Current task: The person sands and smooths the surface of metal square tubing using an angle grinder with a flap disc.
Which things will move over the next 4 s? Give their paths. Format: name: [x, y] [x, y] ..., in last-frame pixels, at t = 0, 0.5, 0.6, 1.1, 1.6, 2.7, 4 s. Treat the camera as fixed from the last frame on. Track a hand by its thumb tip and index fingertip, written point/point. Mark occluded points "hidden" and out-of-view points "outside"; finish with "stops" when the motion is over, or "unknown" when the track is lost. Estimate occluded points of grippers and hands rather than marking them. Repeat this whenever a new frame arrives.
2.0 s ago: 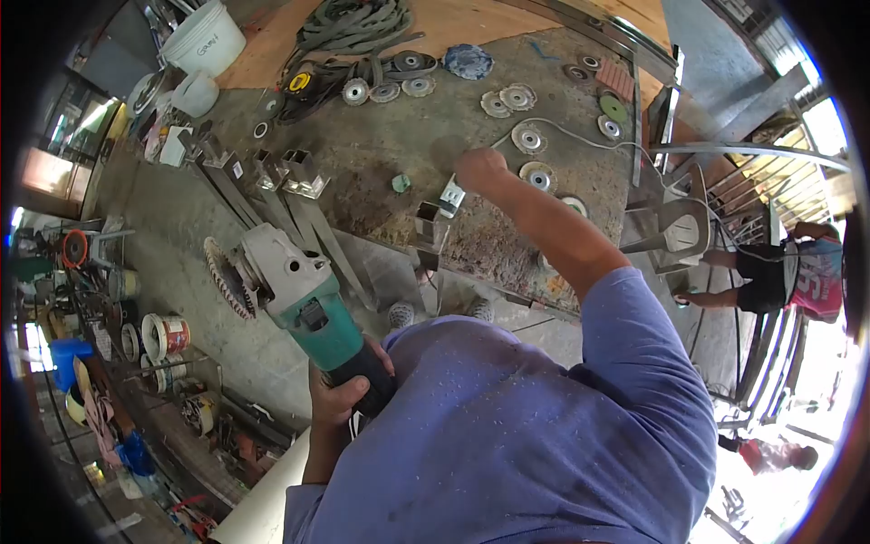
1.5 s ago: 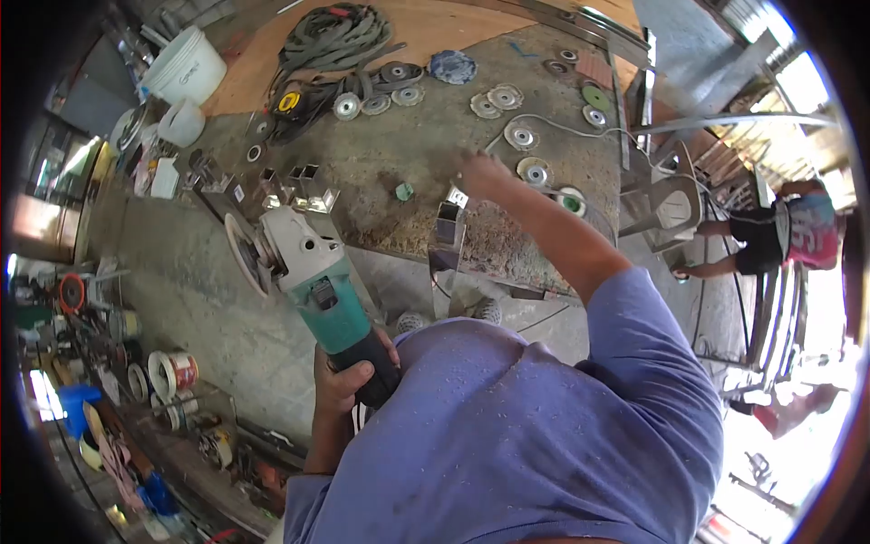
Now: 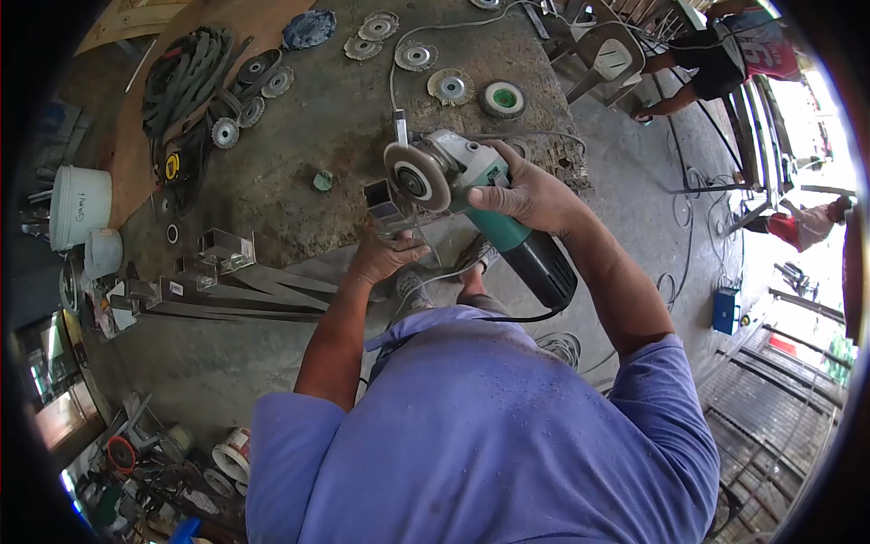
teal angle grinder: [495, 215] [489, 229] [489, 236] [487, 236] [484, 257] [499, 245] [478, 256]
square steel tube post: [394, 222] [403, 223] [403, 222] [399, 217] [399, 217] [407, 215] [410, 206]
left hand: [425, 254]/[413, 240] [427, 253]/[421, 235] [427, 252]/[421, 236] [426, 251]/[420, 239] [428, 251]/[422, 241] [423, 248]/[414, 229] [427, 257]/[402, 208]
right hand: [466, 196]/[472, 152] [461, 215]/[480, 163] [464, 221]/[487, 172] [460, 222]/[488, 170] [460, 243]/[490, 192] [477, 225]/[501, 179] [466, 234]/[484, 199]

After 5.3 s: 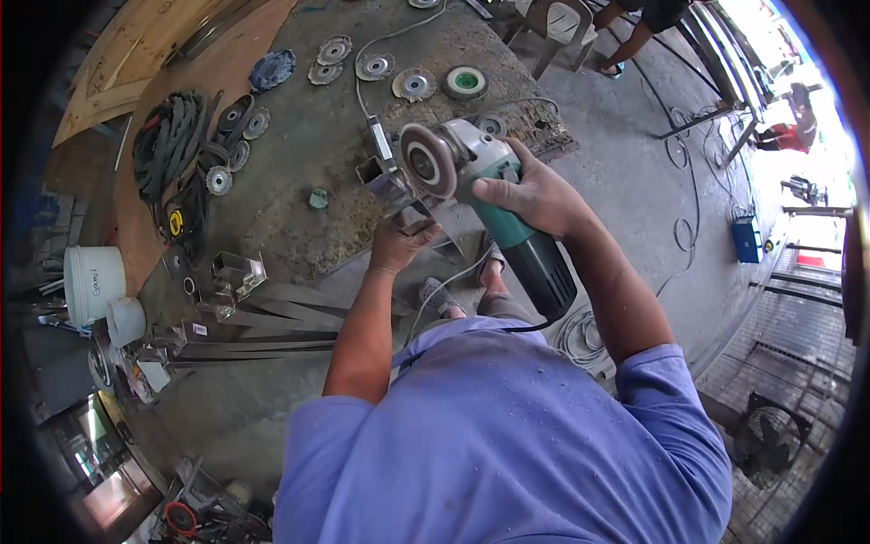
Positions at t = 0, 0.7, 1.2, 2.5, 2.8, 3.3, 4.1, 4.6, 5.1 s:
teal angle grinder: [499, 212] [487, 188] [486, 201] [482, 168] [485, 170] [490, 164] [499, 219] [494, 208] [521, 213]
square steel tube post: [401, 204] [409, 206] [412, 204] [413, 209] [414, 208] [415, 207] stops
left hand: [434, 226]/[428, 218] [441, 231]/[426, 210] [441, 227]/[428, 208] [440, 229]/[432, 222] [441, 231]/[429, 212] [440, 231]/[426, 210] [442, 229]/[422, 201] [441, 229]/[425, 207] [433, 224]/[422, 196]
right hand: [473, 188]/[489, 149] [455, 177]/[463, 132] [456, 189]/[477, 144] [450, 168]/[451, 118] [453, 169]/[452, 120] [461, 158]/[461, 115] [470, 206]/[482, 155] [462, 197]/[483, 144] [494, 195]/[513, 148]

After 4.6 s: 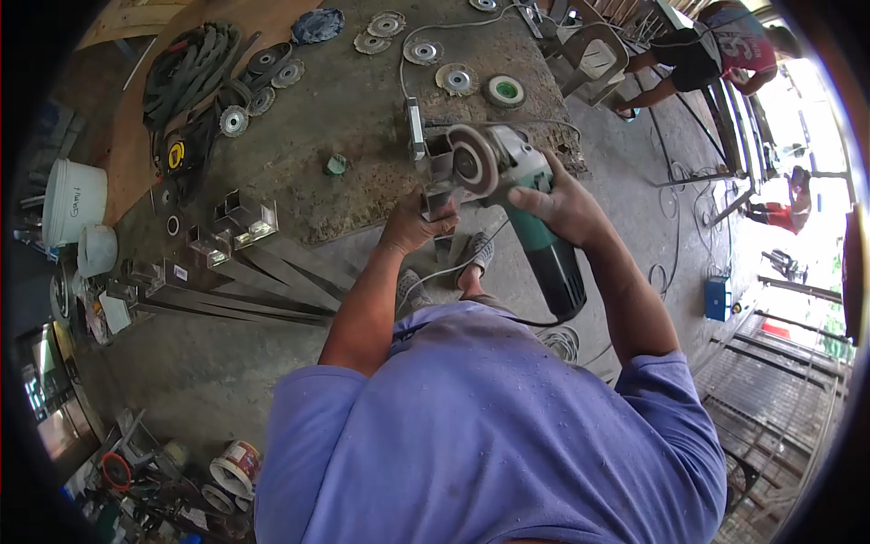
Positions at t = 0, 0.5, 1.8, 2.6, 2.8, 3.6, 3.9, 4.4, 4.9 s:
teal angle grinder: [527, 214] [550, 224] [546, 195] [547, 214] [545, 207] [547, 200] [544, 228] [547, 239] [549, 222]
square steel tube post: [439, 190] [443, 189] [449, 190] [453, 190] [452, 189] [450, 191] [454, 190] stops
left hand: [456, 223]/[443, 198] [455, 216]/[449, 186] [473, 220]/[463, 196] stops
right hand: [507, 196]/[526, 153] [536, 201]/[552, 164] [527, 175]/[534, 133] [535, 190]/[540, 155] [530, 186]/[542, 150] [530, 173]/[540, 144] [534, 198]/[543, 170] [530, 212]/[547, 178] [533, 199]/[549, 160]

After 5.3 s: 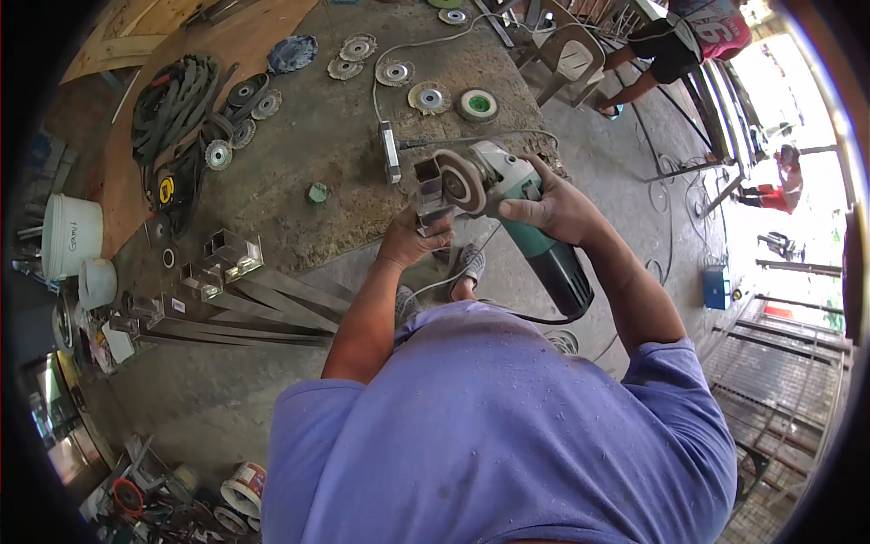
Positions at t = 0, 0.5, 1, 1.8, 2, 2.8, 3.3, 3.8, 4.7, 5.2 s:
teal angle grinder: [521, 224] [550, 217] [570, 268] [542, 214] [535, 204] [540, 220] [536, 228] [533, 203] [541, 211] [535, 205]
left hand: [448, 235]/[441, 213] [449, 235]/[446, 220] [469, 231]/[454, 203] [461, 236]/[456, 213] stops
right hand: [499, 207]/[506, 164] [535, 192]/[544, 164] [571, 240]/[569, 214] [526, 187]/[528, 159] [517, 179]/[515, 148] [522, 203]/[526, 161] [520, 208]/[527, 172] [515, 190]/[530, 147] [523, 200]/[523, 151] [518, 191]/[519, 148]

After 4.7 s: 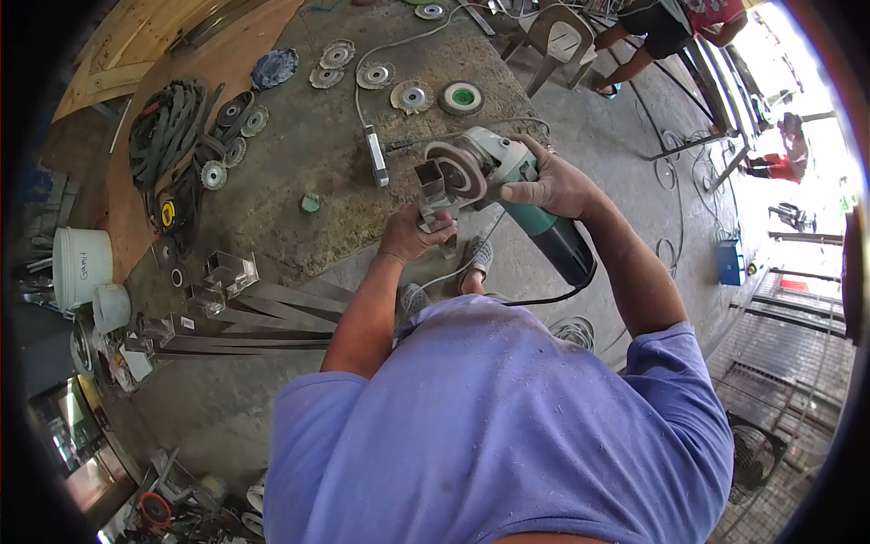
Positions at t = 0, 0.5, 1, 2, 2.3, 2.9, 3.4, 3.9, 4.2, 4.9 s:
teal angle grinder: [523, 203] [516, 198] [513, 212] [570, 249] [585, 270] [579, 263] [542, 232] [529, 215] [532, 214] [539, 185]
square steel tube post: [435, 209] [434, 208] [431, 209] [445, 203] [453, 204] [442, 194] [437, 204] stops
left hand: [454, 232]/[440, 215] [451, 232]/[441, 213] [455, 234]/[448, 212] [454, 224]/[442, 190] [473, 223]/[462, 203] [473, 213]/[440, 182] [464, 229]/[454, 207] [460, 230]/[452, 213] [462, 225]/[458, 208] [450, 219]/[450, 204]
right hand: [500, 195]/[502, 142] [493, 186]/[498, 140] [495, 194]/[502, 157] [576, 222]/[577, 199] [599, 250]/[599, 226] [591, 237]/[587, 214] [542, 204]/[534, 181] [520, 185]/[518, 164] [519, 192]/[524, 161] [518, 174]/[506, 128]

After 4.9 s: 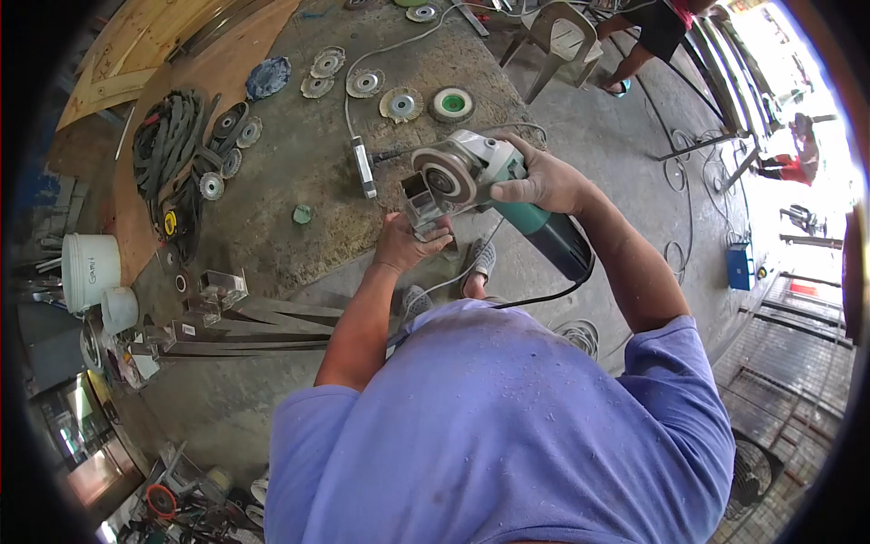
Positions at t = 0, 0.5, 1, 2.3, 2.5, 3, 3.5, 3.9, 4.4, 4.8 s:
teal angle grinder: [517, 203] [518, 240] [545, 302] [516, 306] [554, 313] [555, 208] [545, 227] [490, 296] [453, 344] [486, 374]
square steel tube post: [427, 218] [430, 214] [434, 212] [438, 219] [402, 244] [314, 267] [312, 264] [293, 286] [286, 537] [286, 537]
left hand: [436, 232]/[437, 215] [450, 241]/[438, 218] [446, 231]/[441, 202] [457, 237]/[428, 208] [416, 254]/[387, 224] [327, 272]/[296, 268] [325, 275]/[293, 281] [314, 301]/[302, 309] outside outside
right hand: [490, 194]/[486, 141] [496, 224]/[511, 176] [535, 283]/[543, 236] [508, 294]/[514, 246] [570, 294]/[543, 269] [584, 183]/[526, 168] [578, 213]/[519, 197] [519, 277]/[459, 258] [472, 339]/[419, 313] [518, 378]/[451, 339]

